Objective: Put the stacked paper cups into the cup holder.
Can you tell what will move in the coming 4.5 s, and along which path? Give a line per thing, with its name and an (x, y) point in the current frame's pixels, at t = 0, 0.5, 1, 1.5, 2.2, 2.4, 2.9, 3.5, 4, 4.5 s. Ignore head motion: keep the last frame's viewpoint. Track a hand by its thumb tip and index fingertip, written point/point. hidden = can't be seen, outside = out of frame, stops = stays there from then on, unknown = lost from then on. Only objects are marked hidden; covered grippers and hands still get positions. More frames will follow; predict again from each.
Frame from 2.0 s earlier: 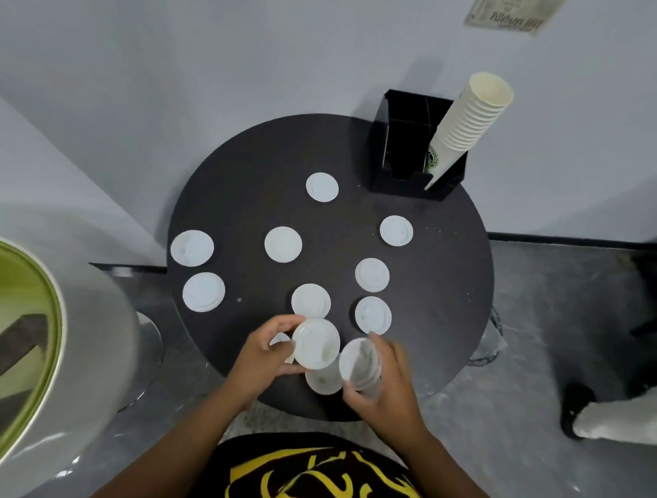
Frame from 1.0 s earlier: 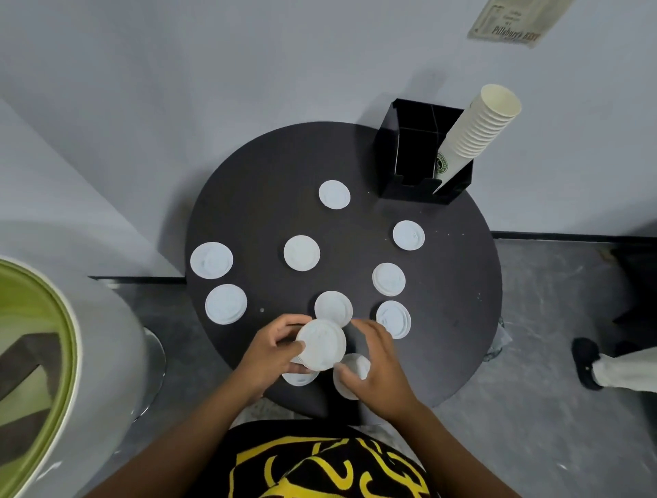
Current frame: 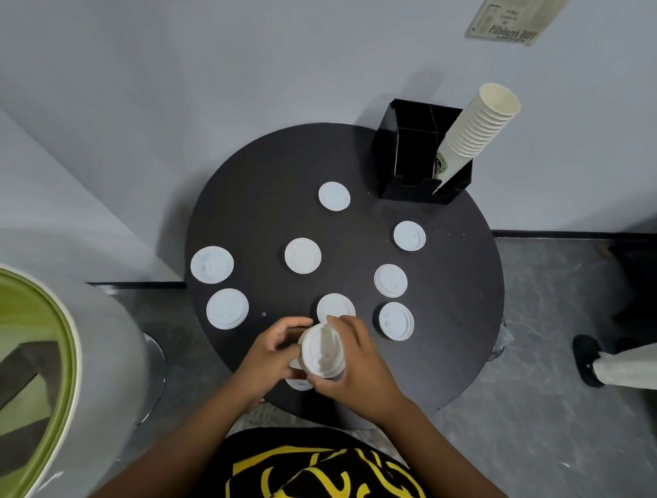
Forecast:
stack of white cup lids: (316, 354) (309, 352) (251, 348) (270, 338) (303, 336) (301, 334) (312, 325) (348, 311) (369, 310) (368, 322)
white cup lid: (299, 381) (299, 381) (300, 366) (299, 332) hidden hidden hidden hidden hidden hidden
white cup lid: (336, 308) (336, 308) (336, 308) (336, 308) (336, 308) (336, 310) (347, 297) (354, 304) hidden hidden
left hand: (307, 346)/(314, 324) (295, 357)/(305, 330) (237, 355)/(240, 331) (264, 338)/(267, 318) (295, 334)/(291, 315) (287, 332)/(290, 311) (294, 323)/(301, 305) (334, 302)/(341, 286) (361, 320)/(360, 288) (362, 329)/(362, 300)
right hand: (310, 375)/(327, 317) (297, 384)/(320, 313) (293, 393)/(303, 341) (291, 360)/(303, 305) (322, 347)/(336, 298) (337, 332)/(343, 291) (341, 318)/(343, 280) (354, 332)/(352, 274) (369, 341)/(376, 279) (390, 341)/(395, 304)

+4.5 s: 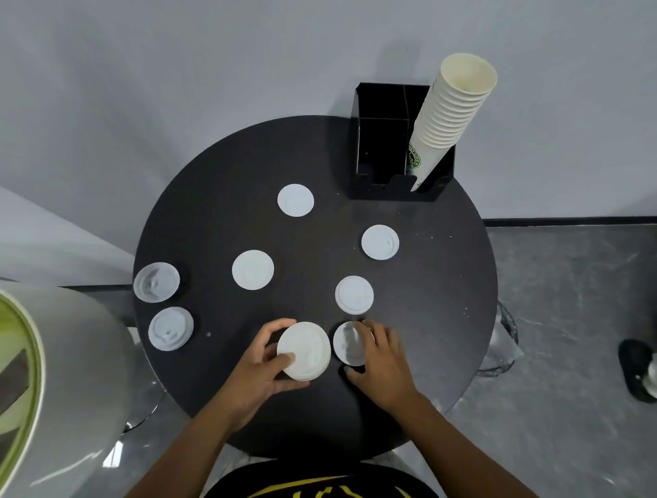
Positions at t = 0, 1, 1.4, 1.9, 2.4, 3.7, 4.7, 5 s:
stack of white cup lids: (304, 351) (210, 376) (163, 369) (160, 336) (162, 306) (82, 293) (38, 311) (62, 292)
white cup lid: (351, 343) (236, 346) hidden hidden hidden hidden hidden hidden
white cup lid: (156, 282) (156, 282) (156, 282) (156, 282) (156, 282) (156, 282) (152, 276) (56, 272)
left hand: (297, 359)/(298, 326) (196, 356)/(205, 336) (162, 363)/(168, 334) (152, 339)/(154, 313) (156, 310)/(154, 287) (72, 301)/(89, 271) (28, 315)/(47, 291) (68, 294)/(70, 270)
right hand: (343, 367)/(354, 323) (201, 413)/(197, 333) (149, 415)/(161, 340) (228, 298)/(245, 255) (234, 284)/(249, 242) (70, 310)/(97, 251) (133, 295)/(154, 255) (30, 299)/(54, 231)

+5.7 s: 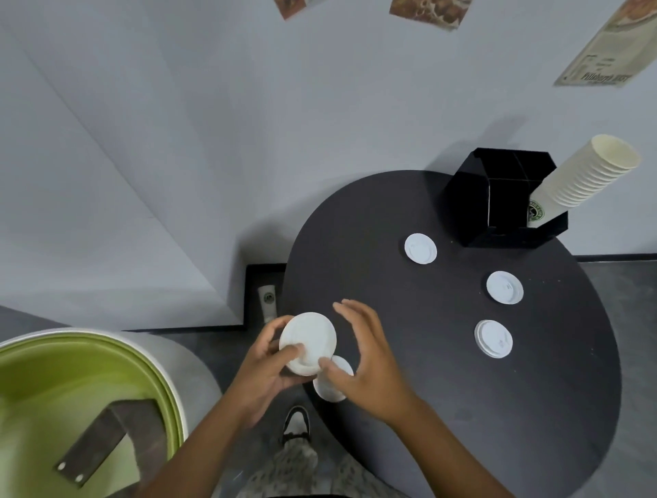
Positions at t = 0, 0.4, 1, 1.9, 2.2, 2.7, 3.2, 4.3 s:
stack of white cup lids: (308, 343) (283, 360) (336, 353) (483, 381) (528, 387) (564, 389) (571, 390) (457, 362)
white cup lid: (332, 380) (331, 380) (398, 345) (516, 377) hidden hidden hidden hidden
left hand: (306, 349)/(303, 323) (282, 365)/(276, 341) (336, 359)/(331, 333) (481, 357)/(474, 348) (525, 392)/(506, 361) (565, 390)/(538, 359) (573, 391)/(549, 361) (463, 367)/(449, 342)
right hand: (320, 360)/(334, 306) (320, 404)/(326, 358) (382, 369)/(401, 317) (509, 405)/(525, 346) (538, 422)/(553, 352) (576, 417)/(588, 357) (583, 420)/(597, 359) (486, 355)/(499, 315)

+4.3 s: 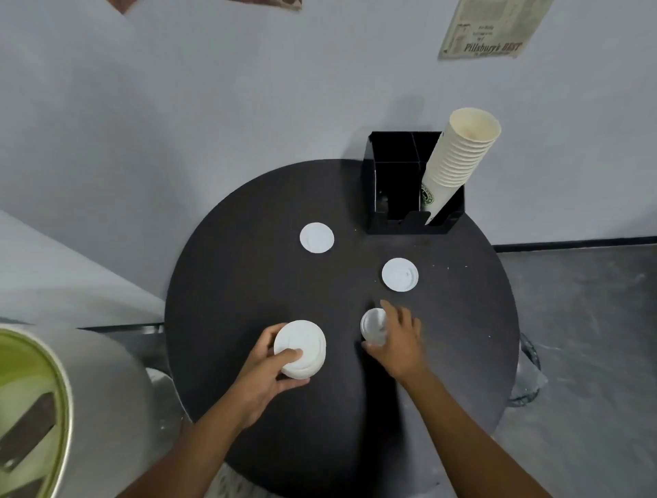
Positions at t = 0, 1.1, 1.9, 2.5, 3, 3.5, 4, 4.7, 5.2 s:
stack of white cup lids: (300, 349) (327, 360) (328, 343) (299, 324) (260, 321) (211, 309) (216, 291) (247, 263) (231, 256)
white cup lid: (377, 327) (346, 345) hidden hidden hidden hidden hidden hidden hidden
white cup lid: (399, 274) (399, 274) (399, 274) (394, 272) (382, 276) (204, 302) hidden hidden hidden
white cup lid: (317, 237) (317, 237) (317, 237) (317, 237) (317, 237) (317, 237) (317, 237) (316, 238) (281, 224)
left hand: (302, 354)/(298, 330) (316, 326)/(344, 329) (333, 359)/(329, 323) (305, 338)/(299, 307) (262, 326)/(260, 302) (181, 271)/(228, 285) (215, 301)/(224, 276) (246, 265)/(247, 252) (227, 256)/(229, 243)
right hand: (362, 344)/(383, 303) (339, 382)/(362, 318) (371, 355)/(387, 313) (378, 283)/(409, 257) (366, 290)/(392, 266) (176, 333)/(201, 254) (178, 318)/(220, 258) (299, 251)/(320, 221) (260, 235)/(277, 197)

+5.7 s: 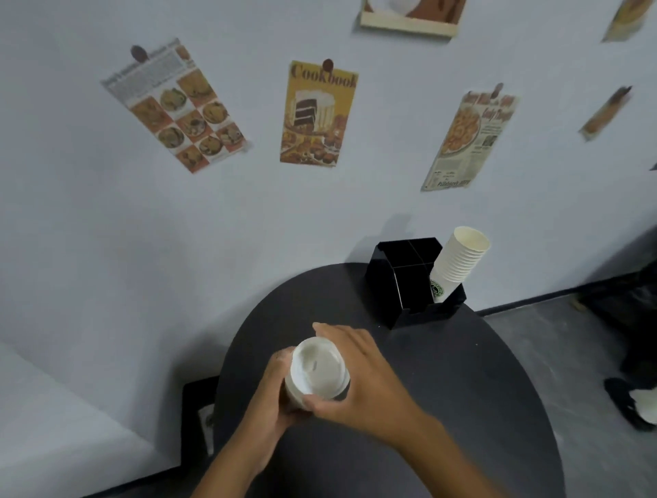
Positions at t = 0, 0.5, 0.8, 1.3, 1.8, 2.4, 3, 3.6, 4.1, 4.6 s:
stack of white cup lids: (310, 380) (377, 400) (427, 403) (511, 348) (495, 325) (442, 275) (430, 273) (424, 281) (415, 291) (416, 288)
left hand: (292, 349)/(312, 348) (377, 408)/(376, 378) (420, 406)/(418, 376) (508, 354)/(485, 319) (493, 326)/(480, 304) (429, 279)/(432, 259) (418, 280)/(422, 258) (413, 297)/(417, 266) (407, 303)/(408, 274) (409, 301)/(410, 273)
right hand: (303, 401)/(313, 322) (365, 442)/(397, 358) (429, 443)/(461, 366) (511, 376)/(524, 323) (489, 345)/(501, 306) (440, 285)/(453, 260) (422, 282)/(440, 259) (415, 295)/(433, 267) (408, 304)/(423, 279) (413, 302)/(425, 278)

